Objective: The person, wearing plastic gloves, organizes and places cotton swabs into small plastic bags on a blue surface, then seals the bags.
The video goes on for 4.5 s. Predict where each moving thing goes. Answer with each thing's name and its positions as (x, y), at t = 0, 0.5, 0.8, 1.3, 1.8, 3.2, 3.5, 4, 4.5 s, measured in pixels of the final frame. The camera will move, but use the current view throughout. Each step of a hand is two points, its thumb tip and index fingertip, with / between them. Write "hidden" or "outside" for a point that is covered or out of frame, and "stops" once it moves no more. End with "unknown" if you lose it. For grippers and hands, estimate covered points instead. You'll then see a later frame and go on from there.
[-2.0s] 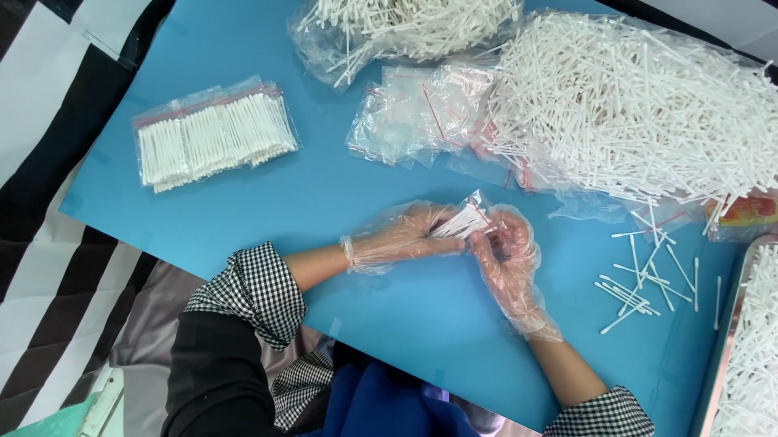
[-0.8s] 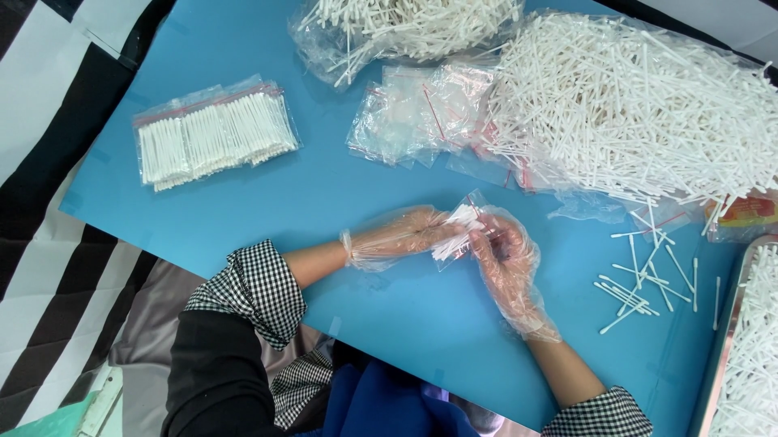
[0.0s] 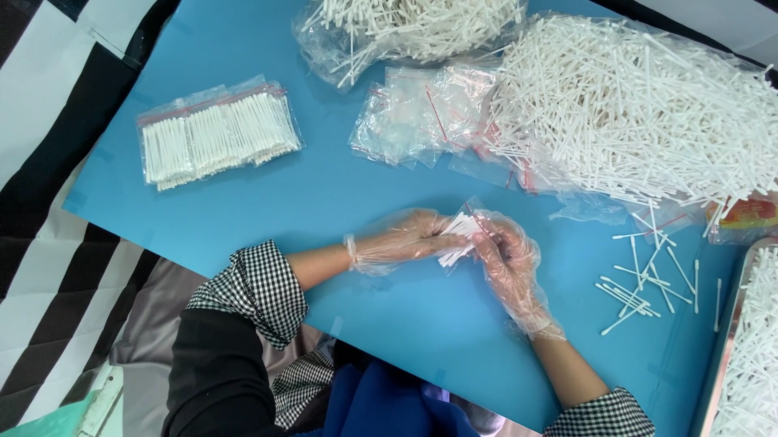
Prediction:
left hand: (473, 245)/(436, 254) (480, 244)/(456, 251) (461, 242)/(440, 250) (459, 230)/(446, 248) (473, 239)/(476, 238) (477, 245)/(466, 246) (479, 243)/(468, 247) (474, 242)/(464, 252) (465, 244)/(452, 259)
right hand: (475, 235)/(481, 219) (476, 234)/(478, 224) (468, 241)/(470, 218) (477, 235)/(478, 217) (465, 242)/(479, 220) (480, 242)/(489, 232) (481, 241)/(485, 236) (477, 238)/(481, 226) (475, 241)/(481, 233)

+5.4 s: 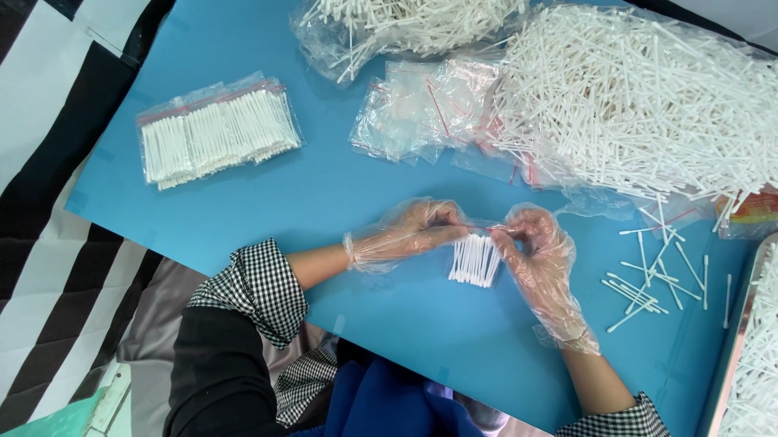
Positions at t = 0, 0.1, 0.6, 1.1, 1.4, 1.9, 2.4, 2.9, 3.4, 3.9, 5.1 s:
small zip bag of cotton swabs: (475, 255) (476, 255) (478, 248) (473, 263) (466, 274) (469, 257) (473, 260) (466, 257) (460, 240) (468, 218) (435, 234)
left hand: (469, 233)/(461, 232) (469, 231)/(461, 230) (472, 224)/(462, 226) (469, 237)/(465, 238) (463, 248)/(462, 248) (460, 228)/(451, 238) (463, 238)/(462, 239) (459, 236)/(463, 235) (458, 210)/(456, 213) (460, 198)/(459, 199) (426, 249)/(406, 236)
right hand: (493, 230)/(509, 229) (495, 230)/(510, 227) (488, 230)/(505, 216) (481, 241)/(497, 229) (469, 244)/(486, 222) (486, 235)/(503, 218) (486, 235)/(502, 220) (478, 226)/(492, 209) (490, 219)/(506, 202) (474, 227)/(492, 193) (417, 238)/(426, 234)

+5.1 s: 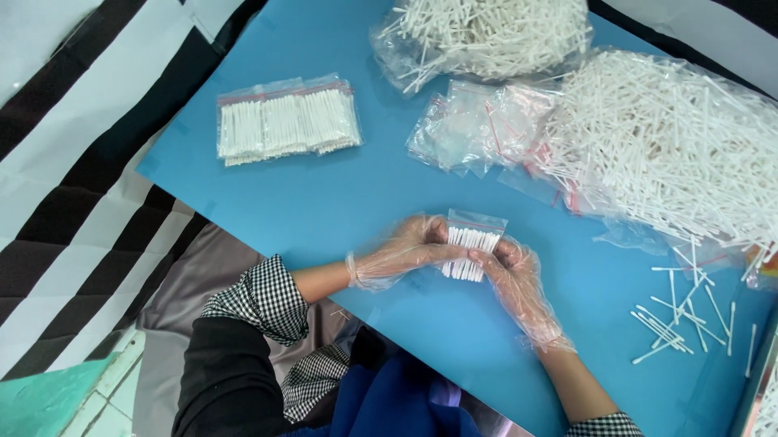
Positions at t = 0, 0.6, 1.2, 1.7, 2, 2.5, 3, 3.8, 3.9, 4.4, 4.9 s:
small zip bag of cotton swabs: (470, 246) (342, 165) (285, 138) (292, 125) stops
small bunch of white cotton swabs: (661, 329) (661, 329) (661, 329) (661, 329) (661, 329) (661, 329) (661, 329) (665, 343) (662, 340) (671, 322) (682, 323)
left hand: (467, 257)/(449, 243) (330, 182)/(297, 143) (262, 130)/(250, 126) (296, 162)/(282, 146) (326, 217)/(317, 211) (399, 280)/(395, 235) (534, 309)/(547, 259) (687, 388)/(742, 315) (688, 396)/(738, 312) (680, 326)/(687, 303) (679, 302)/(682, 288)
right hand: (458, 247)/(465, 245) (343, 185)/(367, 147) (292, 142)/(297, 131) (296, 153)/(285, 146) (336, 218)/(325, 207) (401, 255)/(395, 240) (538, 300)/(538, 282) (710, 334)/(777, 329) (710, 324)/(768, 326) (691, 325)/(722, 315) (685, 329)/(711, 315)

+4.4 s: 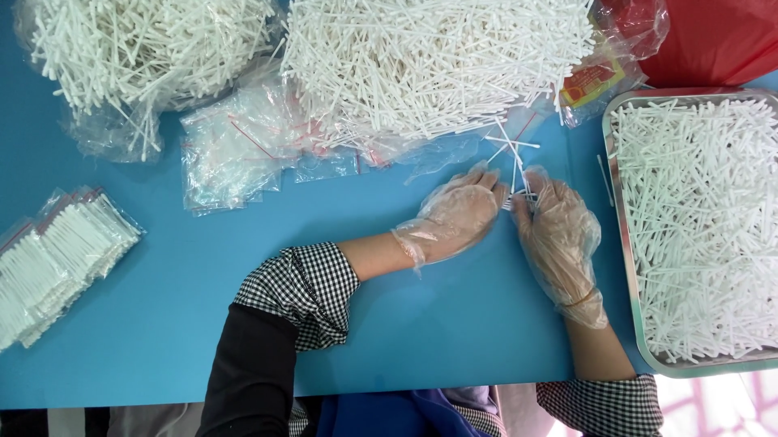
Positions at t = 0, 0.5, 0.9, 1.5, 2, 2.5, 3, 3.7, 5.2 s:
small bunch of white cotton swabs: (507, 203) (508, 202) (497, 196) (498, 197) (493, 196) (485, 192) (458, 205) stops
small bunch of white cotton swabs: hidden hidden hidden (525, 197) (529, 189) (499, 192) stops
left hand: (502, 209)/(503, 182) (485, 192)/(485, 175) (474, 200)/(478, 196) (470, 208)/(478, 200) (464, 204)/(468, 203) (476, 202)/(473, 207) (457, 227)/(472, 218) (433, 208)/(444, 201) (473, 229)/(473, 221)
right hand: (511, 201)/(527, 176) (497, 214)/(508, 189) (498, 204)/(506, 196) (515, 201)/(517, 192) (552, 195)/(547, 177) (513, 205)/(524, 173) (451, 226)/(446, 201) (466, 207)/(453, 188) (454, 214)/(460, 181)

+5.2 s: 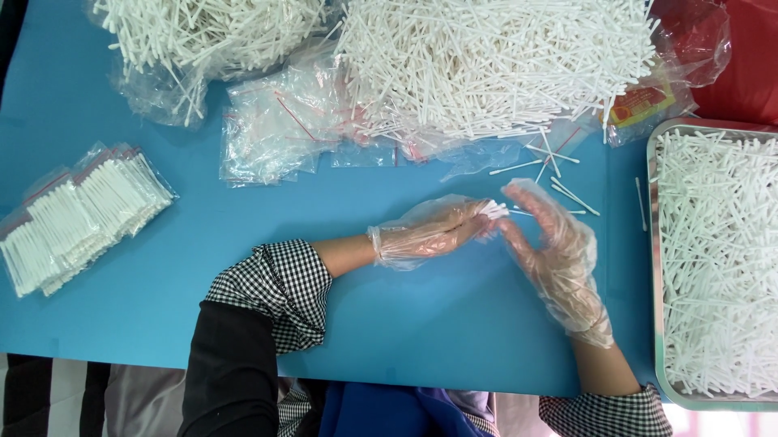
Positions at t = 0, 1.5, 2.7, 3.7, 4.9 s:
left hand: (512, 238)/(509, 230) (496, 223)/(494, 239) (498, 223)/(505, 222) (497, 222)/(504, 233) (482, 247)/(456, 250)
right hand: (496, 220)/(508, 188) (559, 192)/(568, 206) (520, 210)/(528, 198) (545, 206)/(551, 168) (479, 230)/(485, 206)

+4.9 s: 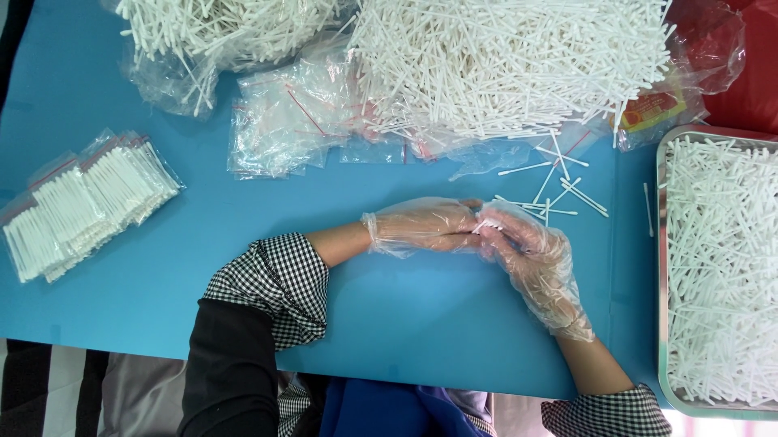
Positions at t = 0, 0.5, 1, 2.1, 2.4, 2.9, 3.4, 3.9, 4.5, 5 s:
small bunch of white cotton swabs: (486, 226) (458, 252) (422, 227) (389, 214) (382, 199) stops
small bunch of white cotton swabs: (560, 205) (560, 205) (560, 205) (560, 205) (560, 205) (560, 205) (551, 202) (540, 207) (527, 199) (512, 194)
left hand: (486, 249)/(460, 251) (465, 258)/(439, 267) (402, 243)/(399, 191) (368, 245)/(366, 210) (380, 253)/(381, 199) (488, 233)/(501, 205) (509, 194)/(513, 206) (497, 202)/(505, 211) (523, 191)/(531, 184) (537, 198)/(544, 201)
right hand: (483, 232)/(489, 208) (460, 247)/(463, 218) (416, 210)/(417, 193) (385, 235)/(382, 222) (388, 223)/(387, 208) (530, 210)/(573, 166) (553, 209)/(567, 207) (556, 224)/(563, 217) (535, 210)/(524, 214) (504, 220)/(510, 219)

